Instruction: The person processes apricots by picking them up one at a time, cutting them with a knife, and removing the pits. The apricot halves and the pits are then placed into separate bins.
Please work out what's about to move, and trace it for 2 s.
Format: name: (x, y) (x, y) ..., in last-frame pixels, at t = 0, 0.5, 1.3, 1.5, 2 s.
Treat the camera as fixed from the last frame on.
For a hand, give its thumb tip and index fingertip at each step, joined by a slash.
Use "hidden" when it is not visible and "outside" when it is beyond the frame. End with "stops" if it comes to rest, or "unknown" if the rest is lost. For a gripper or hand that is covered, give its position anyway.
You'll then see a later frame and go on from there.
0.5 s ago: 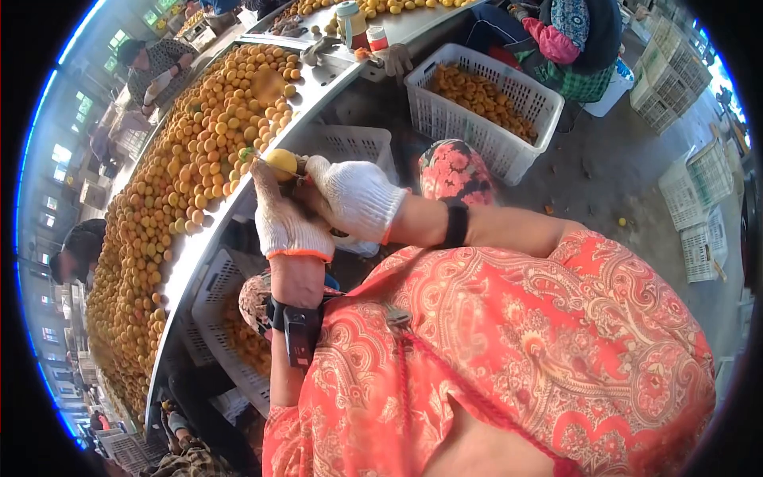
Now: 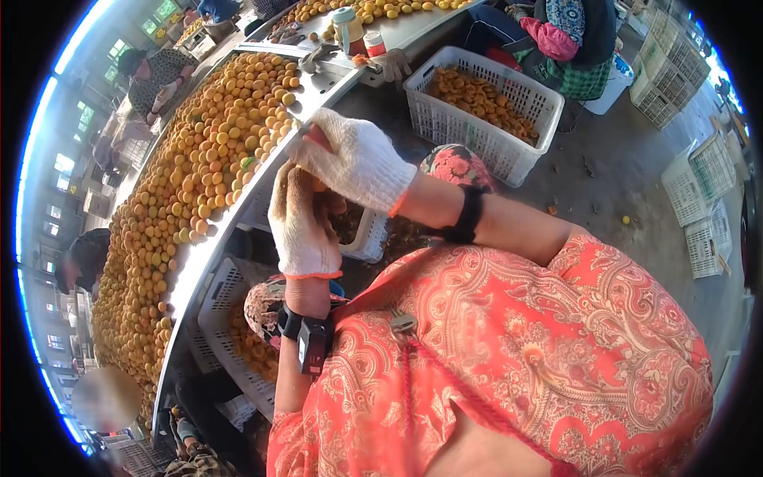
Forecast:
curved knife with red handle: (308, 131) (300, 131) (274, 149) (264, 172) (274, 210)
left hand: (301, 174)/(314, 162) (294, 171)/(310, 165) (284, 170)/(312, 155) (283, 189)/(316, 166) (310, 198)/(337, 190)
right hand: (295, 148)/(317, 139) (290, 148)/(306, 153) (278, 174)/(305, 169) (271, 194)/(294, 181) (295, 219)/(308, 196)

